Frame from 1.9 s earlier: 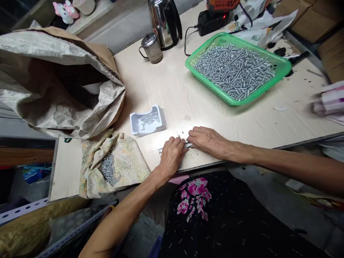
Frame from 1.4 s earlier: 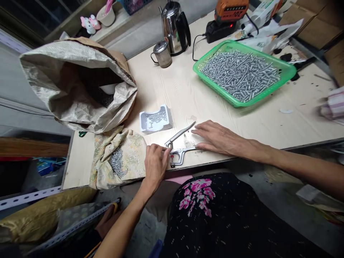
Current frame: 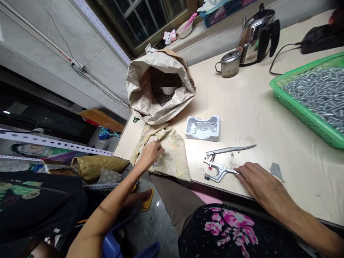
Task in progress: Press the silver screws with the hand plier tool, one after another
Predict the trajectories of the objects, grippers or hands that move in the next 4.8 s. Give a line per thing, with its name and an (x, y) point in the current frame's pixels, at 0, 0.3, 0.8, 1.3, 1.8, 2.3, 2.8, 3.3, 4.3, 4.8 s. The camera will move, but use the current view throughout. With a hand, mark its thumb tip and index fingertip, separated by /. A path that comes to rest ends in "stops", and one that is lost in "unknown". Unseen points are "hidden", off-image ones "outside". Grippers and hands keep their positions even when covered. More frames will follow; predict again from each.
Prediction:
silver hand plier tool: (220, 163) (221, 163) (221, 161) (224, 160) (225, 161) (224, 162) (224, 163) (225, 163) (235, 164) (236, 166)
silver screw: hidden hidden (176, 157) (209, 167) (209, 170) (210, 170) (212, 172) (212, 172) hidden hidden
left hand: (163, 149)/(162, 152) (161, 162)/(161, 163) (177, 152)/(176, 154) (210, 168)/(208, 171) (214, 171)/(206, 174) (216, 173)/(207, 175) (217, 175)/(208, 178) (219, 175)/(208, 178) (240, 171)/(239, 159) (240, 171)/(236, 165)
right hand: (238, 175)/(239, 178) (238, 174)/(238, 177) (240, 173)/(238, 177) (246, 173)/(241, 179) (245, 172)/(241, 178) (243, 173)/(240, 176) (240, 174)/(238, 161) (242, 176)/(233, 144) (249, 169)/(248, 164) (249, 170)/(247, 169)

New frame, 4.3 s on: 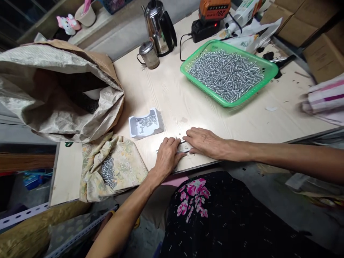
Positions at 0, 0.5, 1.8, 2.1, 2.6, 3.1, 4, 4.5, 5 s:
silver hand plier tool: (180, 148) (182, 149) (174, 160) (171, 152) (169, 152) (167, 151) (164, 149) (164, 151) (167, 150)
small white plastic tray: (146, 124) (146, 124) (146, 124) (145, 126) (149, 109) (212, 51) (229, 47) (140, 130) (144, 129)
small batch of silver screws: (147, 122) (147, 122) (147, 122) (146, 124) (149, 106) hidden hidden hidden hidden
left hand: (185, 152)/(182, 142) (185, 153)/(182, 148) (190, 167)/(197, 158) (188, 160)/(194, 155) (183, 161)/(190, 152) stops
right hand: (190, 148)/(188, 144) (189, 149)/(189, 148) (148, 160)/(148, 159) (156, 135)/(151, 133) (166, 117)/(165, 119) (226, 67)/(227, 63) (248, 54)/(251, 58) (153, 133)/(149, 132) (207, 85)/(205, 71)

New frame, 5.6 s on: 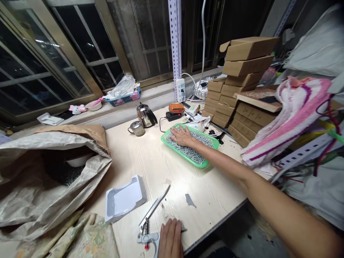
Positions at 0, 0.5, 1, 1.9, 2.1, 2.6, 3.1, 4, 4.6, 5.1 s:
silver hand plier tool: (153, 228) (150, 225) (157, 210) (157, 210) (157, 210) (157, 210) (157, 210) (165, 223) stops
silver screw: hidden hidden hidden hidden hidden hidden hidden outside (150, 248) (152, 247)
right hand: (170, 137)/(170, 129) (167, 141)/(168, 132) (184, 151)/(180, 139) (212, 135)/(210, 136) (212, 134)/(209, 136) unknown

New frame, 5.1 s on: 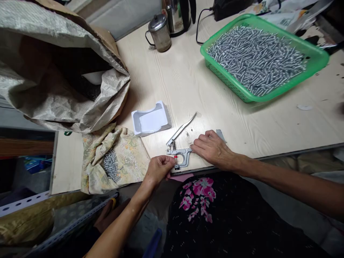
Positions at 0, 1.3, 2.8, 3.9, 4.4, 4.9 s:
silver screw: hidden hidden hidden (164, 158) (177, 153) (181, 154)
left hand: (179, 160)/(175, 164) (179, 163)/(177, 168) (174, 156)/(173, 147) (162, 160)/(164, 160) (177, 154)/(177, 155) (183, 155)/(181, 158)
right hand: (196, 145)/(197, 151) (194, 152)/(183, 134) (198, 147)/(191, 137) (190, 154)/(191, 150) (196, 146)/(199, 146) (203, 142)/(203, 147)

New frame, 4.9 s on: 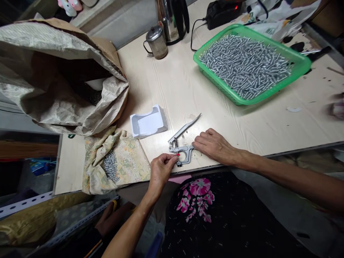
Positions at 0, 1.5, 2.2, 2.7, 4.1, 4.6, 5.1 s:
silver hand plier tool: (184, 143) (186, 147) (192, 147) (193, 147) (182, 154) stops
left hand: (178, 156)/(177, 160) (182, 161)/(179, 165) (195, 157)/(192, 135) (195, 153)/(192, 138) (170, 149)/(169, 144) (174, 164)/(171, 167) (174, 164)/(172, 168)
right hand: (197, 144)/(198, 148) (198, 153)/(188, 130) (203, 148)/(199, 139) (202, 147)/(200, 141) (197, 159)/(193, 137) (197, 148)/(192, 136) (201, 142)/(194, 135)

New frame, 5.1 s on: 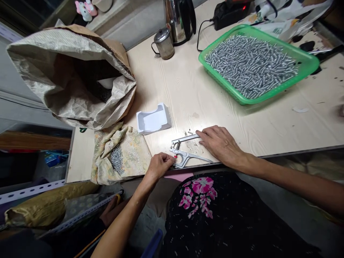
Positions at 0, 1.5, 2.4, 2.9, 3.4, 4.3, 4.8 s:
silver hand plier tool: (184, 150) (183, 151) (181, 161) stops
silver screw: hidden hidden (125, 173) (120, 176) (115, 171) (118, 161) (128, 157)
left hand: (175, 159)/(173, 164) (163, 162)/(166, 159) (126, 168)/(126, 169) (118, 174)/(122, 173) (111, 170)/(119, 167) (116, 161)/(122, 158) (125, 157)/(131, 155)
right hand: (203, 140)/(196, 133) (200, 136)/(200, 137) (162, 143)/(160, 145) (123, 157)/(126, 159) (122, 154)/(124, 155) (123, 159)/(129, 160) (133, 155)/(137, 157)

